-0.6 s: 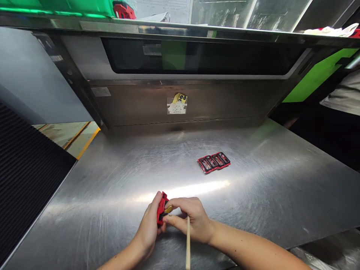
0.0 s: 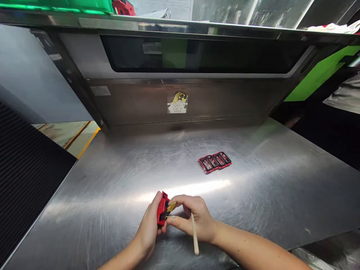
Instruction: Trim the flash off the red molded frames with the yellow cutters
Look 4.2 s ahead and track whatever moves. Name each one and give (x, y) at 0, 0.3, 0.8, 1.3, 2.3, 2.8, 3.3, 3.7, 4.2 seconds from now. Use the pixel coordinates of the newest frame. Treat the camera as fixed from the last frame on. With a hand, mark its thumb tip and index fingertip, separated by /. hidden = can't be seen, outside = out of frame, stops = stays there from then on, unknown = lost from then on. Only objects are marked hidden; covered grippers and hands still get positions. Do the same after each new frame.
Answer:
red and black molded frame: (163, 209) (163, 210) (163, 209) (163, 209) (159, 207) (159, 211) (162, 212) (161, 210) (166, 222)
yellow-handled cutters: (169, 211) (168, 212) (172, 203) (169, 210) (181, 187) (181, 201) stops
thin wooden stick: (195, 234) (193, 235) (201, 213) (195, 233) (195, 225) (196, 222) (198, 246) (200, 247) (201, 236)
left hand: (163, 191)/(165, 214) (163, 192)/(165, 213) (162, 191)/(167, 213) (164, 191)/(165, 215) (156, 187)/(166, 210) (155, 191)/(167, 218) (157, 194)/(166, 223) (158, 192)/(166, 217) (159, 200)/(174, 228)
right hand: (167, 224)/(166, 209) (165, 226)/(165, 209) (171, 206)/(171, 201) (166, 224)/(166, 209) (181, 188)/(178, 182) (187, 195)/(179, 195) (182, 225)/(169, 221) (184, 233)/(167, 226) (183, 210)/(172, 192)

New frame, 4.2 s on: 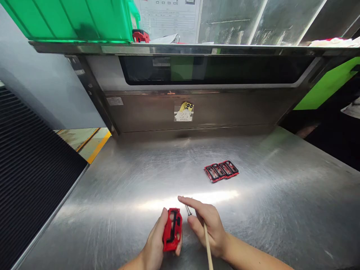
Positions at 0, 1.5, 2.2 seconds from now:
red and black molded frame: (173, 229) (171, 229) (178, 220)
thin wooden stick: (208, 247) (203, 229) (218, 246)
left hand: (166, 207)/(180, 237) (171, 206)/(181, 238) (183, 228)/(180, 214)
right hand: (189, 218)/(179, 199) (184, 212)/(172, 219) (187, 233)/(183, 221)

